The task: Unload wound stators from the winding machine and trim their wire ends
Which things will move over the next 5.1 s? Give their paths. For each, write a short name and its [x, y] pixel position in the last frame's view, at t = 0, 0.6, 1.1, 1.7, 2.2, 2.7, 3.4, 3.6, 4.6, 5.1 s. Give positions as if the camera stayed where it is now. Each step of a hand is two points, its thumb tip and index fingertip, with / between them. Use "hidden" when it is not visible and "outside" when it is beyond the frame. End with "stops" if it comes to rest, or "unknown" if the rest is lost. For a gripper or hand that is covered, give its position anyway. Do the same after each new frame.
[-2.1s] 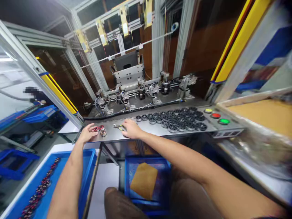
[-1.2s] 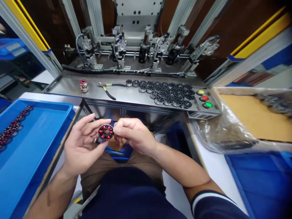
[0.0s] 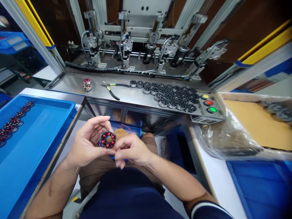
round stator with red windings: [108, 140] [111, 138] [106, 136] [116, 135] [118, 136] [107, 148] [117, 149] [105, 156] [106, 150] [105, 151]
left hand: [116, 152]/[109, 118] [109, 145]/[110, 121] [113, 147]/[101, 119] [115, 144]/[112, 121] [122, 152]/[120, 128] [115, 158]/[106, 140] [123, 157]/[118, 138] [116, 165]/[109, 144] [114, 161]/[110, 140] [104, 152]/[107, 140]
right hand: [115, 157]/[112, 152] [127, 133]/[127, 139] [123, 158]/[130, 160] [119, 136]/[126, 138] [125, 138]/[127, 145] [115, 150]/[118, 156] unknown

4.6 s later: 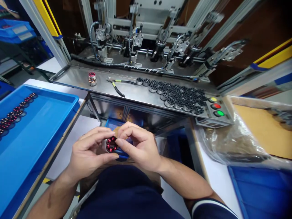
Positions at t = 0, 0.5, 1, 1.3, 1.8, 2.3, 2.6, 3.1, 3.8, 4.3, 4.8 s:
round stator with red windings: [111, 145] [110, 146] [111, 144] [113, 145] [112, 141] [115, 140] [115, 142] [107, 137] [108, 142] [106, 144] [109, 145]
left hand: [119, 156]/[115, 135] [108, 147]/[112, 135] [113, 143]/[112, 134] [112, 143]/[112, 134] [112, 139]/[110, 132] [116, 154]/[115, 133] [119, 153]/[116, 137] [114, 145]/[106, 131] [114, 147]/[108, 133] [112, 149]/[109, 134] [113, 150]/[109, 134]
right hand: [116, 141]/[122, 147] [115, 142]/[121, 149] [118, 143]/[125, 148] [119, 143]/[125, 148] [121, 139]/[128, 146] [125, 139]/[132, 146] [124, 136]/[129, 142] [119, 146]/[124, 149] [119, 142]/[122, 145] [121, 148]/[122, 147] [121, 152]/[119, 155]

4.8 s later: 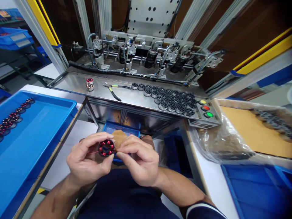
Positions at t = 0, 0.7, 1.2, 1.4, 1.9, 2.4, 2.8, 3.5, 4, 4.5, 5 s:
round stator with red windings: [106, 148] [115, 150] [114, 145] [114, 144] [116, 139] [117, 142] [118, 142] [121, 147] [119, 148] [120, 148] [122, 148]
left hand: [110, 153]/[107, 137] [121, 160]/[122, 143] [121, 152]/[112, 137] [122, 152]/[110, 135] [107, 147]/[119, 136] [106, 151]/[106, 141] [113, 148]/[119, 141] [127, 158]/[122, 139] [120, 156]/[120, 141] [119, 154]/[121, 141] [114, 166]/[120, 137]
right hand: [118, 153]/[116, 157] [121, 167]/[118, 159] [129, 149]/[125, 150] [129, 145]/[123, 148] [126, 140]/[124, 145] [127, 137]/[126, 144] [128, 146]/[125, 148] [126, 139]/[126, 147] [125, 139]/[126, 148] [126, 140]/[127, 149] [131, 147]/[129, 151]

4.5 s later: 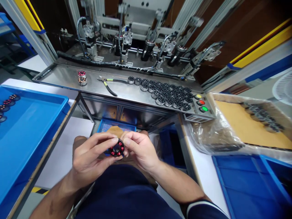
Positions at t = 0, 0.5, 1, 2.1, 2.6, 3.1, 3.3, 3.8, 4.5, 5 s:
round stator with red windings: [117, 148] [118, 148] [122, 146] [119, 148] [115, 141] [110, 142] [104, 150] [111, 136] [117, 136] [111, 132]
left hand: [116, 154]/[118, 141] [110, 168]/[116, 136] [119, 152]/[126, 144] [101, 149]/[110, 129] [108, 154]/[102, 136] [108, 151]/[118, 138] [92, 142]/[103, 126] [115, 146]/[110, 126] [116, 146]/[112, 133] [113, 145]/[105, 134]
right hand: [123, 139]/[124, 148] [128, 147]/[127, 151] [131, 153]/[132, 151] [129, 144]/[126, 147] [132, 138]/[128, 145] [128, 139]/[123, 148] [124, 138]/[120, 147] [128, 130]/[127, 136] [128, 133]/[127, 137] [121, 142]/[114, 152]

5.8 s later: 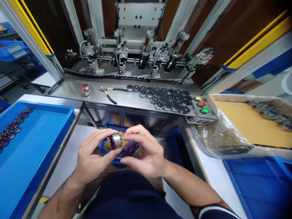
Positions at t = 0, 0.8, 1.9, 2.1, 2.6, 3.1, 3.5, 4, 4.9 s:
round stator with red windings: [116, 141] [115, 145] [83, 142] [86, 142] [101, 137] [101, 140] [100, 140] [100, 142] [102, 145]
green and black wire cutters: [109, 92] [109, 92] [109, 94] [117, 91] [127, 160] [122, 159] stops
left hand: [118, 150]/[117, 133] [114, 155]/[115, 138] [79, 143]/[78, 136] [82, 142]/[82, 136] [103, 142]/[99, 128] [104, 146]/[99, 131] [102, 145]/[98, 132] [99, 146]/[99, 139] [101, 149]/[101, 142]
right hand: [120, 160]/[120, 142] [132, 148]/[135, 143] [111, 98]/[111, 96] [118, 91]/[113, 95] [123, 175]/[118, 148] [119, 173]/[112, 147] [122, 164]/[113, 146] [122, 167]/[112, 146] [125, 166]/[113, 144]

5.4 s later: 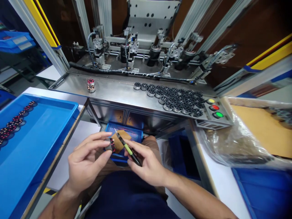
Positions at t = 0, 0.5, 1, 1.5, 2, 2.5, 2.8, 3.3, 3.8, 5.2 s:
round stator with red windings: [109, 145] [110, 146] [108, 145] [109, 146] [109, 146] [89, 146] [89, 147] [94, 147] [93, 149] hidden
green and black wire cutters: [129, 150] [140, 159] [134, 166] [133, 165] [134, 163] [137, 156] [136, 158] [135, 159] [132, 155] [115, 91]
left hand: [110, 151]/[111, 145] [109, 151]/[112, 141] [107, 152]/[101, 156] [107, 154]/[100, 157] [107, 152]/[104, 154] [82, 149]/[88, 133] [80, 150]/[89, 134] [86, 151]/[89, 134] [88, 160]/[86, 139] [52, 98]/[49, 95]
right hand: [130, 161]/[120, 140] [142, 174]/[129, 149] [140, 188]/[122, 156] [136, 182]/[119, 155] [137, 175]/[120, 156] [134, 168]/[128, 148] [133, 171]/[127, 151] [132, 172]/[127, 152] [133, 166]/[126, 147] [114, 93]/[116, 89]

